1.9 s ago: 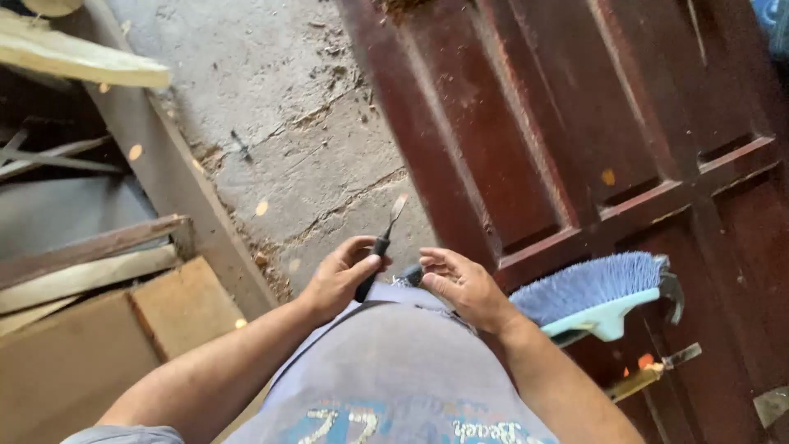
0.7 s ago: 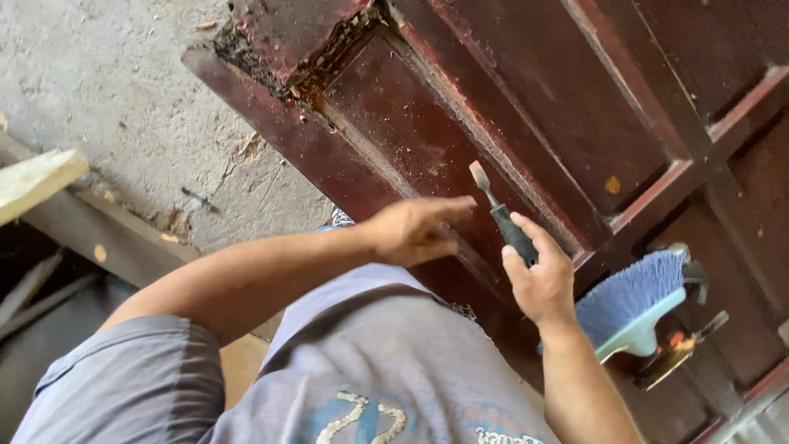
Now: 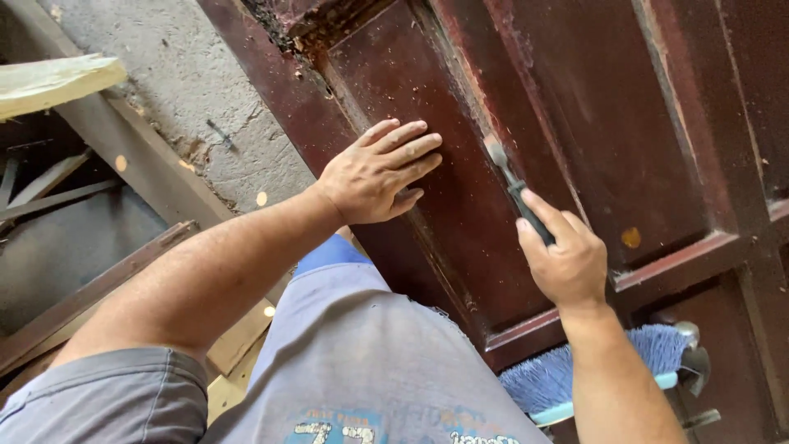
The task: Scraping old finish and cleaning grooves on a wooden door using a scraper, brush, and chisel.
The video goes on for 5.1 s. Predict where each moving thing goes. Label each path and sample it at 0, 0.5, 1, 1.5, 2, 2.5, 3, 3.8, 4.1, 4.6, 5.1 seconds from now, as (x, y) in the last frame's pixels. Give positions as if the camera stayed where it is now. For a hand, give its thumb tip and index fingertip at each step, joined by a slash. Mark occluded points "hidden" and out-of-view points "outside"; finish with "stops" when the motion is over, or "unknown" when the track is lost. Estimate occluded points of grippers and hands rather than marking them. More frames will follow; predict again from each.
black-handled chisel: (517, 190) (509, 172) (500, 151) (488, 139) (482, 138) (496, 158) (502, 176) (475, 147) (454, 208) (397, 183) (392, 22)
left hand: (421, 191)/(446, 155) (420, 191)/(444, 154) (419, 192)/(442, 153) (417, 193)/(441, 156) (416, 195)/(438, 159) (415, 191)/(436, 156) (417, 191)/(437, 157) (419, 201)/(439, 164) (414, 217)/(433, 172) (366, 205)/(388, 181) (373, 24)/(405, 12)
right hand: (524, 221)/(524, 195) (514, 205)/(518, 176) (502, 181)/(506, 151) (492, 172)/(496, 137) (487, 168)/(493, 137) (499, 188)/(505, 156) (504, 209)/(512, 176) (473, 180)/(485, 145) (445, 243)/(474, 209) (372, 248)/(408, 225) (529, 321)/(564, 334)

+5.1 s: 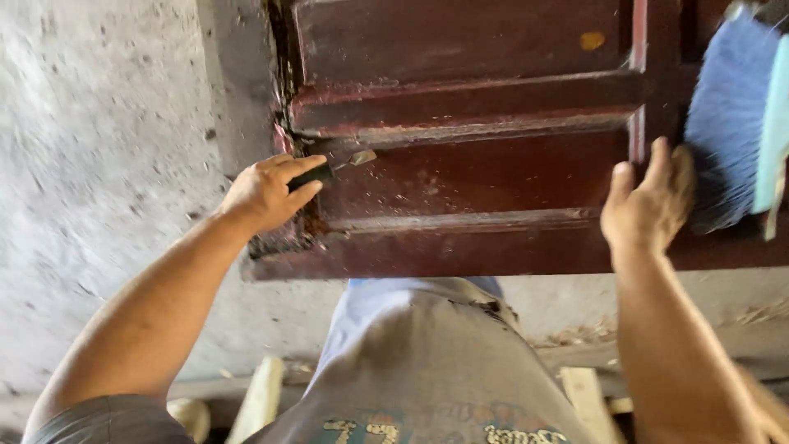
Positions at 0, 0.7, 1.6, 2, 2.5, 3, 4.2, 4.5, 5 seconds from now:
black-handled chisel: (324, 173) (360, 135) (354, 128) (360, 131) (439, 125) (465, 124) (496, 124) (512, 124) (546, 121)
left hand: (318, 186)/(323, 161) (351, 145)/(366, 127) (343, 139)/(360, 121) (351, 143)/(367, 125) (420, 135)/(437, 118) (450, 132)/(465, 114) (484, 127)/(498, 112) (498, 129)/(514, 113) (534, 126)/(548, 111)

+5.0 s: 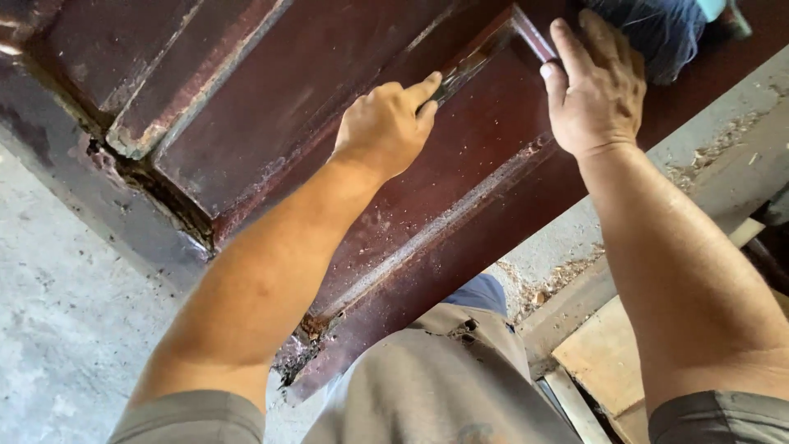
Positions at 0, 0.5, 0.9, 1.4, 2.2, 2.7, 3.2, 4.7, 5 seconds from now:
black-handled chisel: (438, 92) (462, 68) (466, 67) (464, 76) (208, 245) (201, 232) (189, 243) (352, 118) (345, 103)
left hand: (429, 108)/(434, 79) (454, 84)/(458, 57) (457, 84)/(462, 54) (456, 113)/(464, 75) (216, 263)/(200, 246) (207, 251)/(199, 232) (192, 262)/(177, 245) (303, 207)/(250, 210) (304, 198)/(256, 220)
right hand: (550, 66)/(558, 24) (550, 64)/(558, 20) (550, 63)/(561, 20) (549, 67)/(559, 23) (549, 69)/(557, 26) (549, 67)/(557, 24) (546, 68)/(552, 26) (388, 118)/(358, 104) (375, 96)/(349, 96)

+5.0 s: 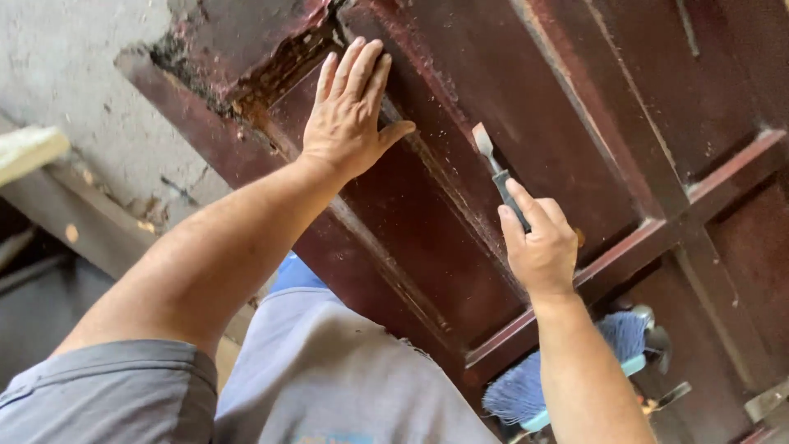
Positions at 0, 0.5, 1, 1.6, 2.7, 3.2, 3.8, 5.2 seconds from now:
black-handled chisel: (503, 180) (482, 131) (466, 127) (431, 86) (464, 118) (470, 130) (541, 283) (524, 356)
left hand: (413, 123)/(387, 54) (416, 125)/(388, 52) (414, 125)/(389, 54) (412, 125)/(388, 53) (413, 126)/(387, 53) (413, 124)/(386, 55) (448, 247)/(463, 216) (425, 294)/(428, 270)
right hand: (505, 208)/(510, 186) (498, 168)/(498, 147) (485, 155)/(485, 133) (468, 124)/(464, 100) (488, 153)/(486, 132) (492, 166)/(491, 143) (538, 307)/(553, 288) (518, 369)/(537, 352)

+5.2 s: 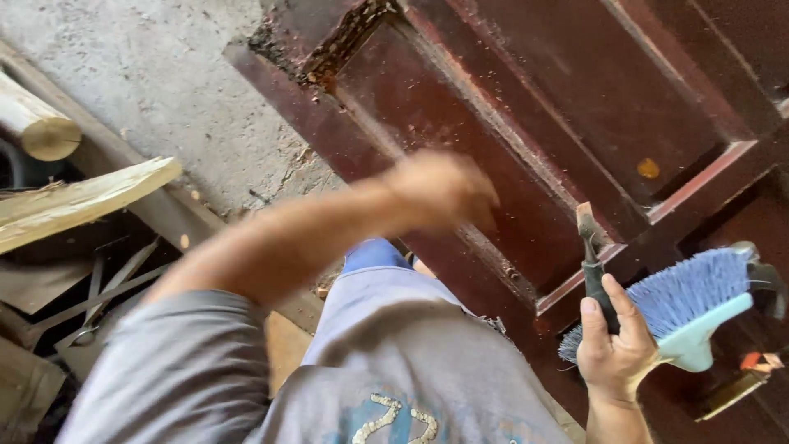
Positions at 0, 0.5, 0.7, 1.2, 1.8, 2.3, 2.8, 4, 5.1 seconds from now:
black-handled chisel: (593, 269) (591, 284) (628, 283) (742, 404) (705, 360) (702, 363) stops
blue broom head: (678, 302) (678, 302) (678, 302) (678, 302) (678, 302) (691, 325) (403, 318) (529, 301) (557, 266)
left hand: (484, 216)/(486, 201) (378, 127)/(368, 133) (406, 175)/(404, 159) (416, 250)/(427, 234) (404, 268)/(413, 253) (364, 262)/(375, 249) (375, 318)/(404, 286) (503, 316)/(493, 298) (532, 287)/(545, 253)
right hand: (592, 302)/(611, 283) (591, 318)/(609, 298) (623, 323)/(666, 308) (727, 419)/(770, 427) (688, 374)/(693, 373) (682, 336)/(725, 359) (397, 322)/(403, 307) (522, 379)/(518, 368) (524, 375)/(521, 364)

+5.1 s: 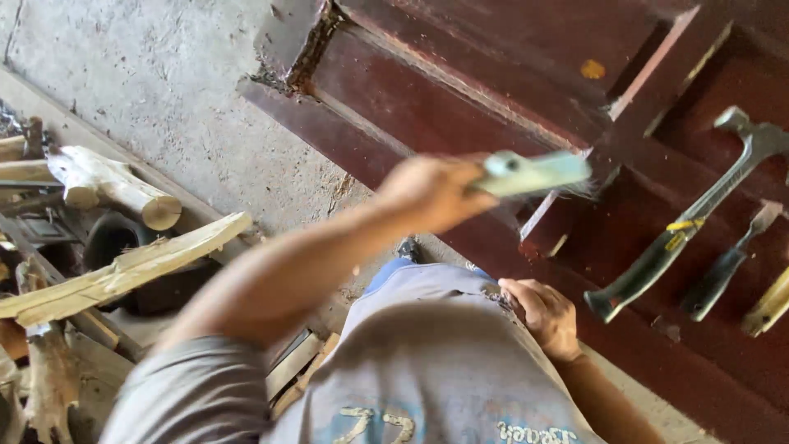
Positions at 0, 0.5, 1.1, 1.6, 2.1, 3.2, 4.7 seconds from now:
blue broom head: (512, 174) (280, 13) (315, 19) (333, 34) (411, 159) (227, 90) (198, 10)
left hand: (480, 190)/(487, 158) (296, 44)/(279, 20) (317, 52)/(312, 22) (334, 63)/(342, 36) (379, 174)/(381, 166) (186, 106)/(193, 78) (187, 18)/(186, 19)
right hand: (509, 292)/(504, 282) (508, 304)/(509, 280) (510, 299)/(509, 276) (507, 291)/(507, 279) (505, 297)/(500, 276) (430, 215)/(430, 210) (409, 198)/(409, 189)

